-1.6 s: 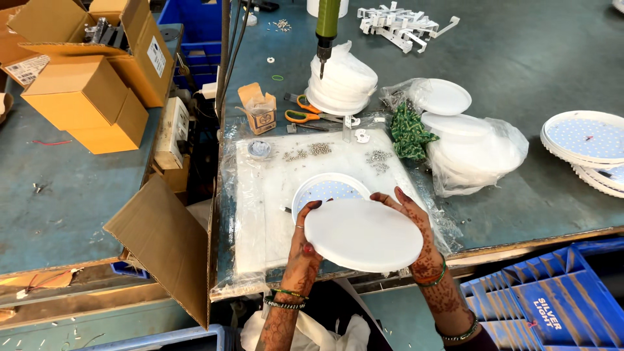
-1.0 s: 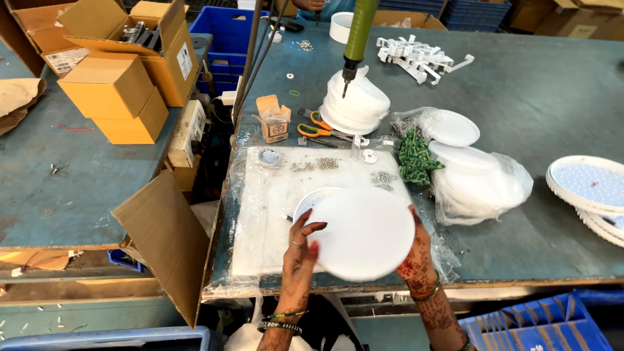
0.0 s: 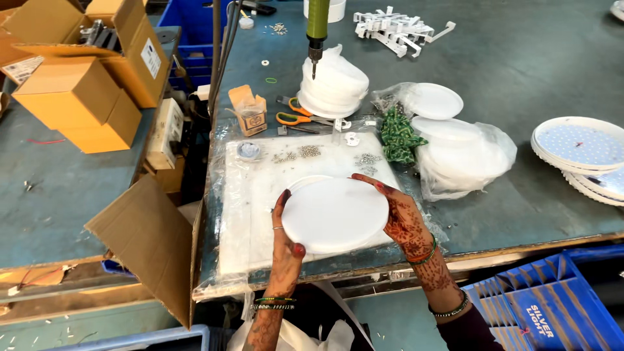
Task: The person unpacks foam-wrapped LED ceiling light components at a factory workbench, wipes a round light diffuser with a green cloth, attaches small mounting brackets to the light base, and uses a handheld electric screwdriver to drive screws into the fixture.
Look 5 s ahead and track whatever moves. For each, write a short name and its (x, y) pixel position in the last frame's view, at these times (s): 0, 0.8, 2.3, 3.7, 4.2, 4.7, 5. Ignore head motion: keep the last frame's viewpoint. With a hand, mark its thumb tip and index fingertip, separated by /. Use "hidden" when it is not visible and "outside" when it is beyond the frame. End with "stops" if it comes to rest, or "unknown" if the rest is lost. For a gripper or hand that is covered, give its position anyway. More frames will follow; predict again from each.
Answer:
round white light diffuser: (334, 214) (342, 210) (323, 211) (322, 215) (320, 216) (327, 210) (336, 218)
round white LED light base: (318, 200) (318, 200) (318, 200) (316, 211) (319, 213) (328, 192) (337, 203)
left hand: (307, 240)/(284, 194) (317, 235)/(293, 196) (310, 250)/(285, 199) (315, 253)/(288, 206) (310, 239)/(281, 199) (312, 228)/(284, 192) (336, 228)/(320, 196)
right hand: (380, 186)/(355, 179) (403, 197)/(355, 184) (370, 227)/(361, 192) (362, 232)/(355, 198) (346, 217)/(351, 191) (352, 215)/(358, 186) (353, 222)/(353, 195)

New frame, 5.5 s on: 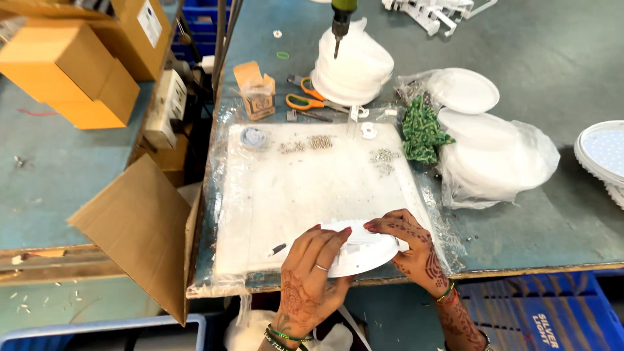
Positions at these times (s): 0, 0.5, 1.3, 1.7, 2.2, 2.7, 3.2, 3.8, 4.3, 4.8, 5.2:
round white light diffuser: (359, 261) (342, 265) (348, 247) (348, 246) (350, 239) (350, 234) (347, 235) (346, 234) (348, 231) (346, 226) (346, 225)
round white LED light base: (356, 246) (341, 250) (349, 236) (348, 235) (350, 230) (350, 226) (345, 227) (344, 227) (344, 224) stops
small silver screw: hidden hidden hidden (380, 172) (381, 174) (384, 174) (364, 228) (354, 228) (355, 225) (354, 218) (356, 218)
left hand: (345, 273)/(346, 236) (348, 275)/(350, 253) (345, 258)/(346, 232) (349, 253)/(347, 229) (358, 244)/(347, 222) (358, 241)/(346, 220) (360, 238)/(347, 217) (360, 237)/(349, 214) (360, 235)/(349, 209) (364, 229)/(345, 201) (361, 228)/(346, 209)
right hand: (377, 249)/(369, 226) (379, 279)/(372, 246) (382, 179)/(383, 175) (383, 172)/(384, 171) (386, 175)/(384, 170) (389, 177)/(384, 171) (382, 226)/(370, 221) (374, 231)/(357, 228) (385, 228)/(359, 228) (379, 220)/(360, 217) (377, 221)/(360, 219)

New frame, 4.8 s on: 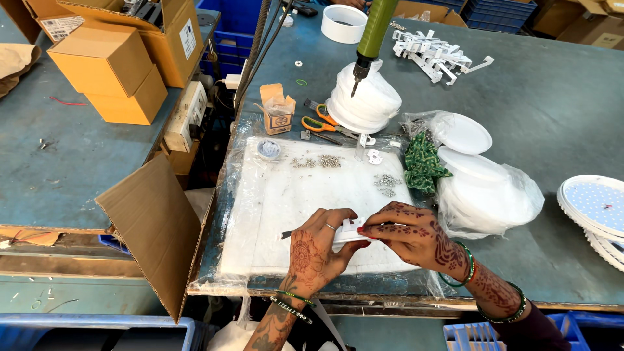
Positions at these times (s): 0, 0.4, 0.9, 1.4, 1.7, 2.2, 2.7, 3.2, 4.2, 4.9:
round white LED light base: (348, 232) (350, 232) (357, 223) (355, 218) stops
green electric screwdriver: (376, 27) (376, 27) (376, 27) outside (466, 49) (468, 88) (452, 91) (460, 95) (474, 95) (473, 98)
left hand: (367, 244)/(353, 215) (364, 242)/(354, 222) (359, 237)/(352, 221) (355, 231)/(345, 216) (353, 229)/(346, 215) (352, 230)/(346, 215) (352, 230)/(348, 215) (352, 226)/(346, 211) (351, 227)/(345, 212) (356, 226)/(346, 209)
right hand: (381, 237)/(365, 231) (379, 238)/(365, 233) (390, 203)/(378, 189) outside (527, 39)/(419, 68) (512, 95)/(408, 119) (498, 99)/(401, 124) (502, 114)/(404, 132) (525, 113)/(416, 128) (519, 121)/(402, 145)

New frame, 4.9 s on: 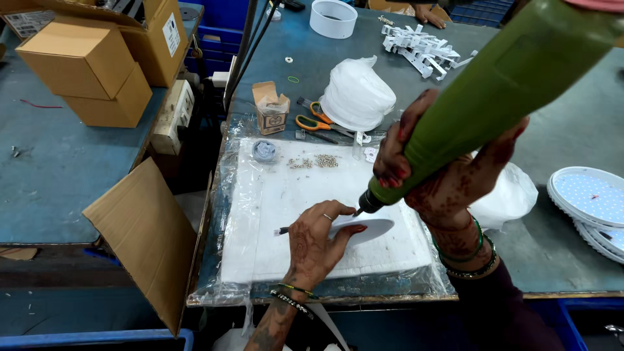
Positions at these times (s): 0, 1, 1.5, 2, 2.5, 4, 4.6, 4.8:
round white light diffuser: (358, 232) (339, 211) (346, 265) (343, 278) (342, 280) (355, 252) stops
round white LED light base: (358, 219) (340, 201) (346, 254) (341, 263) (339, 262) (355, 245) stops
green electric screwdriver: (483, 98) (458, 59) stops
left hand: (362, 228)/(350, 212) (296, 215)/(275, 202) (351, 279)/(336, 241) (355, 292)/(360, 265) (342, 293)/(355, 268) (355, 263)/(356, 232) (359, 262)/(363, 233) (360, 261)/(364, 232)
right hand: (539, 123)/(413, 147) (365, 234)/(371, 208) (372, 263)/(360, 237) (381, 282)/(365, 256) (379, 282)/(363, 256) (392, 206)/(385, 200) (392, 201)/(388, 198) (391, 198)/(388, 194)

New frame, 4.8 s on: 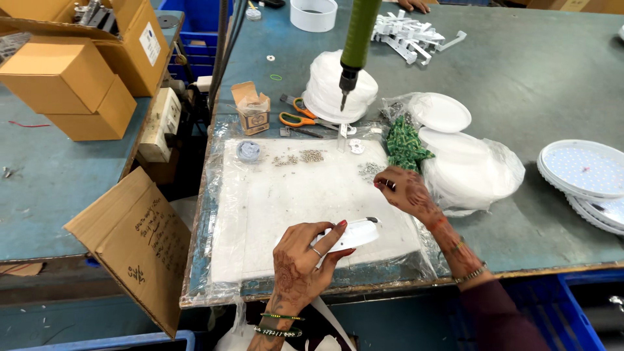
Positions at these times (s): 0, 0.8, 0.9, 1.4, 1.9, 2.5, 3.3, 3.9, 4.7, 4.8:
round white light diffuser: (341, 243) (341, 244) (340, 245) (342, 249) (332, 230) (338, 225) (335, 227) (336, 226) stops
round white LED light base: (340, 235) (336, 235) (337, 236) (339, 238) (336, 222) (340, 217) (335, 215) (334, 215) (334, 221) (337, 221)
green electric screwdriver: (359, 31) (359, 31) (359, 31) (359, 31) (359, 31) (359, 31) (455, 46) (439, 71) (432, 89) (444, 101)
small silver screw: (375, 184) (347, 237) (347, 238) (343, 234) hidden hidden hidden hidden hidden hidden
left hand: (345, 251)/(345, 222) (345, 248)/(347, 218) (344, 246)/(346, 217) (342, 240)/(340, 217) (322, 243)/(323, 229) (338, 229)/(329, 218) (336, 226)/(327, 215) (336, 227)/(326, 214) (345, 229)/(329, 212) (347, 226)/(329, 210)
right hand: (378, 186)/(375, 183) (364, 243)/(352, 236) (367, 246)/(353, 238) (368, 248)/(348, 236) (349, 259)/(336, 237) outside (503, 56)/(411, 72) (477, 78)/(399, 91) (468, 124)/(383, 124) (461, 146)/(382, 129)

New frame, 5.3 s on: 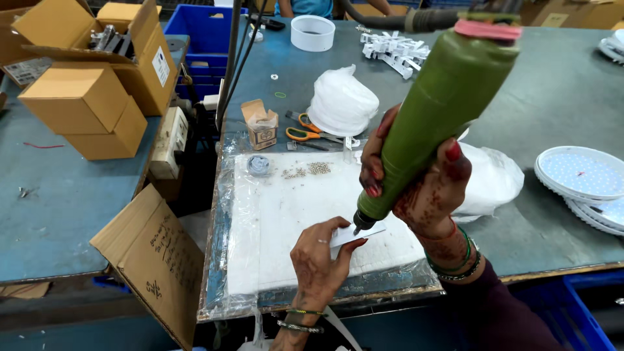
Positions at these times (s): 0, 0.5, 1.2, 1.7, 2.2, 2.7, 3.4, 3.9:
round white light diffuser: (353, 237) (346, 233) (405, 114) (393, 89) (353, 63) stops
round white LED light base: (351, 231) (347, 225) (406, 116) (393, 94) (353, 69) stops
green electric screwdriver: (437, 117) (472, 42) outside stops
round white LED light base: (581, 173) (581, 173) (581, 173) (581, 173) (581, 173) (581, 173) (588, 174) (584, 187)
left hand: (363, 239)/(344, 223) (345, 237)/(329, 215) (312, 226)/(305, 217) unknown
right hand: (458, 146)/(387, 142) (451, 131)/(474, 89) (429, 118)/(431, 110) (405, 78)/(403, 80) (350, 88)/(351, 80) (348, 86)/(348, 83) (531, 164)/(532, 162) (581, 178)/(579, 175)

